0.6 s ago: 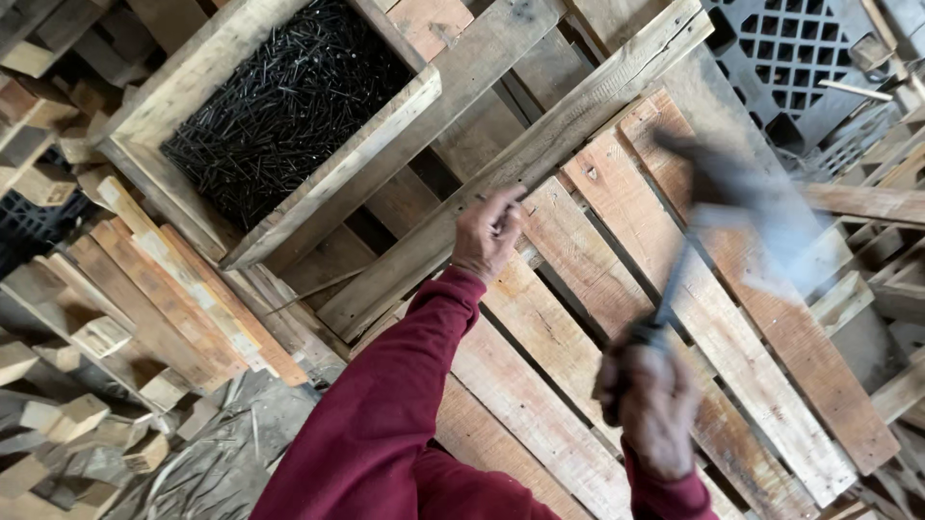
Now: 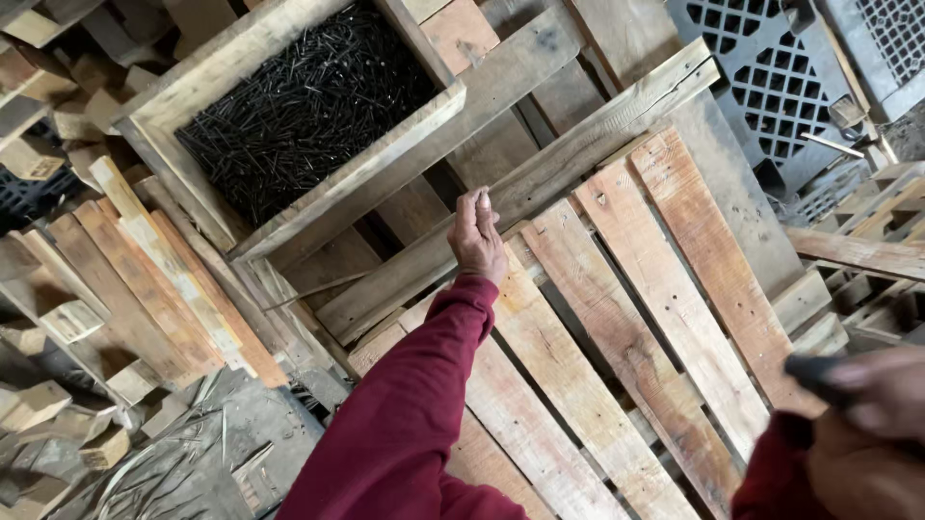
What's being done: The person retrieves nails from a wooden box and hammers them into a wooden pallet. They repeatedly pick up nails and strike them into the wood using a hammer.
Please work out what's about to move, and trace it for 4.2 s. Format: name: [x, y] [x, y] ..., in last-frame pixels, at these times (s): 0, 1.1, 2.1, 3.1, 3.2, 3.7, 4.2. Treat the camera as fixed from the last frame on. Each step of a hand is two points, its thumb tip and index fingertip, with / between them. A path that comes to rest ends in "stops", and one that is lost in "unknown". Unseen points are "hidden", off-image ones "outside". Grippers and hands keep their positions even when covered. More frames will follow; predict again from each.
claw hammer with black grip: [824, 380] [876, 425] [551, 369] [547, 339] [549, 330] [552, 346] [520, 417]
small bunch of dark nails: [481, 207] [481, 198] [461, 266] [475, 259] [473, 257] [434, 269] [442, 276]
left hand: [486, 185]/[487, 178] [484, 180]/[486, 178] [461, 250]/[471, 251] [508, 263]/[513, 255] [508, 264]/[514, 256] [472, 280]/[461, 265] [474, 280]/[466, 268]
right hand: [846, 423]/[770, 401] [708, 373]/[681, 367] [540, 427]/[537, 426] [545, 396]/[533, 408] [550, 395]/[538, 411] [546, 405]/[537, 423] [510, 452]/[498, 472]

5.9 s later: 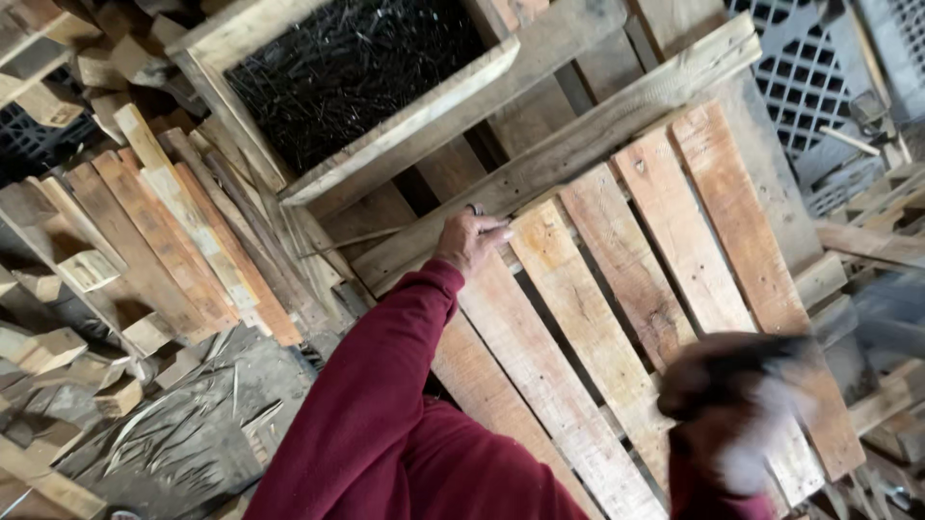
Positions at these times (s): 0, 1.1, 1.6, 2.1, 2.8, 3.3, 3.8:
claw hammer with black grip: [766, 361] [874, 424] [697, 306] [810, 438] [590, 323] [661, 286] [724, 254]
small bunch of dark nails: [477, 214] [431, 202] [477, 268] [470, 275] [491, 225] [486, 217] hidden
left hand: [522, 228]/[515, 214] [441, 197]/[435, 182] [498, 263]/[500, 253] [494, 278]/[493, 267] [532, 228]/[530, 220] [521, 223]/[517, 194] [463, 202]/[452, 211]
right hand: [743, 381]/[693, 371] [825, 434]/[775, 360] [632, 346]/[608, 353] [705, 422]/[652, 383] [583, 379]/[571, 394] [635, 358]/[611, 351] [672, 342]/[643, 355]

